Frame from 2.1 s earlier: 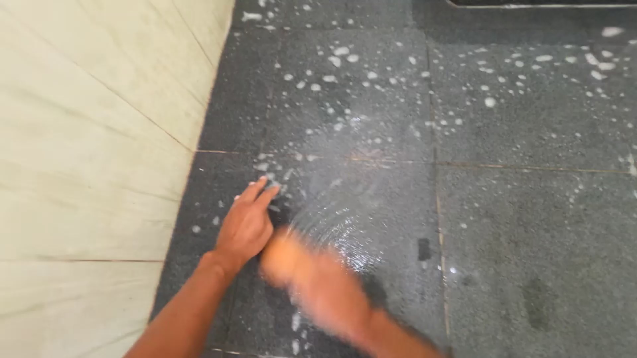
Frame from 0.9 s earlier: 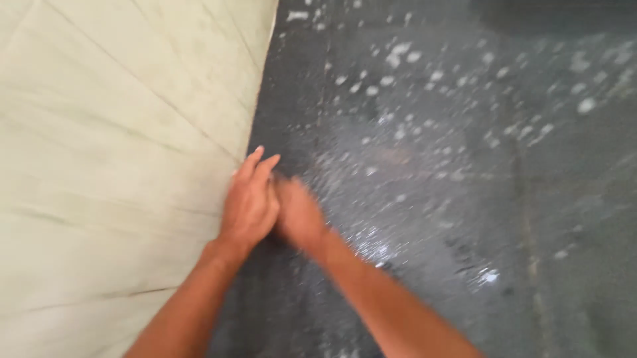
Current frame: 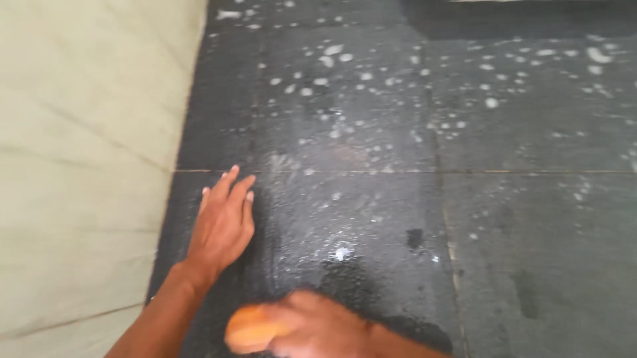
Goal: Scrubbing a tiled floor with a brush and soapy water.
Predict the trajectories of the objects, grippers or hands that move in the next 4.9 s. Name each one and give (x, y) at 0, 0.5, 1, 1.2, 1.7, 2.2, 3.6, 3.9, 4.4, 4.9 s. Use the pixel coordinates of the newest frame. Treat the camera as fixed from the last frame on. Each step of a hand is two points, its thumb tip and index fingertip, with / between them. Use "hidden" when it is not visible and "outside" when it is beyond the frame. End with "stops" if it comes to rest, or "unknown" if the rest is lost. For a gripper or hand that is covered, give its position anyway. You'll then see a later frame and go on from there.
orange scrub brush: (259, 327) (384, 307) (457, 242) (398, 242) (424, 161) (334, 157) (493, 210) (501, 302) outside outside
left hand: (250, 197)/(250, 178) (329, 207)/(318, 185) (349, 217)/(341, 188) (347, 212)/(340, 183) (328, 202)/(326, 177) (235, 180)/(226, 168) (360, 190)/(345, 178) (438, 222)/(425, 197) (522, 271)/(527, 233) (521, 264)/(527, 225)
right hand: (285, 349)/(279, 344) (406, 334)/(393, 311) (462, 273)/(469, 253) (405, 268)/(405, 256) (423, 180)/(421, 175) (333, 189)/(332, 174) (489, 249)/(487, 228) (524, 296)/(528, 268) (627, 320)/outside (628, 311)/outside

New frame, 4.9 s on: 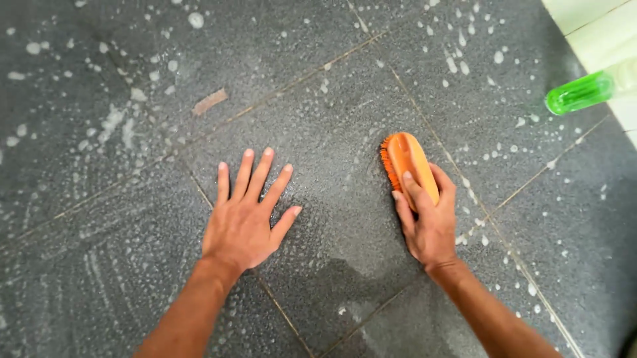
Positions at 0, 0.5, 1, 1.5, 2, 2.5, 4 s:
orange scrub brush: (409, 171) (412, 170) (393, 197) (342, 324) (415, 243) (289, 331) (377, 317)
left hand: (297, 210)/(288, 164) (300, 206)/(292, 161) (293, 203)/(283, 162) (288, 267)/(278, 223) (215, 310)/(198, 256) (274, 352)/(273, 308) (374, 345)/(364, 309)
right hand: (397, 194)/(408, 172) (401, 196)/(407, 174) (404, 218)/(398, 210) (395, 337)/(387, 316) (410, 262)/(414, 243) (352, 335)/(357, 293) (419, 236)/(422, 209)

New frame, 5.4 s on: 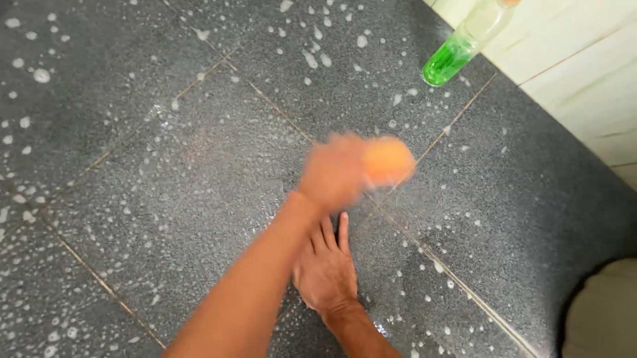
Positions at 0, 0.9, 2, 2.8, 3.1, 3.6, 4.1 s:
orange scrub brush: (378, 162) (82, 250) outside outside outside outside (171, 163)
left hand: (362, 178)/(357, 153) (95, 266)/(58, 258) outside outside outside outside (173, 182)/(156, 154)
right hand: (296, 256)/(303, 219) (274, 247)/(282, 213) (99, 310)/(76, 278) (104, 306)/(85, 273) (104, 306)/(83, 271) (101, 308)/(81, 272) (104, 312)/(98, 273)

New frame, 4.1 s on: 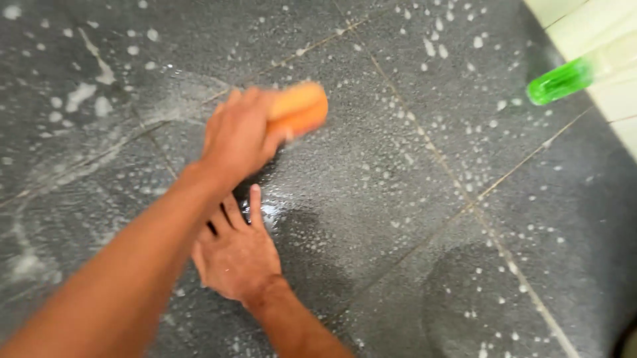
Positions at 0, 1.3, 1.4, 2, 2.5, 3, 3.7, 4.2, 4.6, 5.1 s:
orange scrub brush: (291, 112) (331, 209) (343, 193) (31, 119) (77, 279) (103, 347) outside outside outside outside
left hand: (287, 133)/(279, 100) (329, 199)/(318, 201) (321, 202)/(335, 180) (79, 151)/(31, 148) (88, 312)/(58, 314) outside/(63, 355) outside outside outside outside
right hand: (193, 247)/(191, 206) (191, 245)/(188, 200) (187, 248)/(180, 203) (190, 246)/(179, 205) (192, 241)/(180, 201) (179, 245)/(177, 202) (143, 327)/(134, 284) (133, 316)/(118, 278) outside outside

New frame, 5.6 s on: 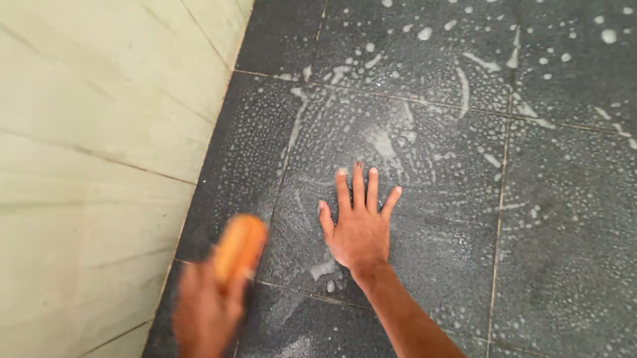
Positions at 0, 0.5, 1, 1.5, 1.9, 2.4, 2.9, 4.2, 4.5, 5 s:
orange scrub brush: (237, 252) (238, 265) (226, 194) (252, 179) (279, 101) (455, 150) (457, 289) outside (526, 195) (489, 216)
left hand: (251, 275)/(221, 247) (239, 274)/(207, 266) (245, 213)/(214, 206) (260, 188)/(234, 170) (293, 122)/(269, 105) (431, 168)/(435, 140) (451, 270)/(464, 251) (484, 355)/(492, 345) (512, 215)/(509, 188) (479, 215)/(461, 184)

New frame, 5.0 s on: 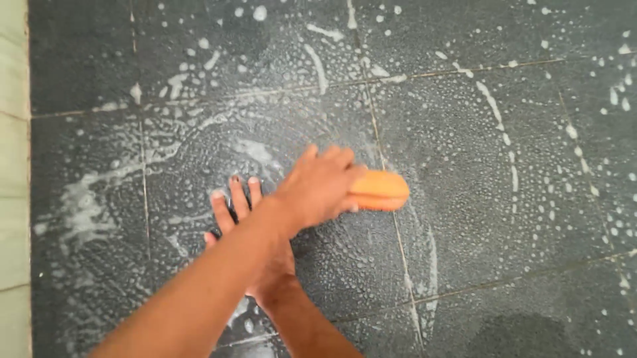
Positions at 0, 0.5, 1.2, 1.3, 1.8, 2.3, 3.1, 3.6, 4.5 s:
orange scrub brush: (373, 190) (229, 87) (205, 300) (193, 281) (242, 242) (266, 202) (277, 135) (354, 181) (315, 328)
left hand: (363, 193)/(340, 167) (244, 110)/(204, 100) (196, 334)/(165, 297) (197, 322)/(177, 282) (247, 273)/(229, 232) (259, 225)/(229, 204) (281, 158)/(246, 149) (347, 200)/(332, 165) (228, 252)/(202, 246)
right hand: (207, 237)/(216, 196) (210, 241)/(221, 200) (239, 206)/(230, 175) (234, 193)/(232, 155) (242, 177)/(233, 144) (373, 145)/(376, 117) (377, 142)/(381, 117) (385, 143)/(387, 123) (373, 143)/(377, 119)

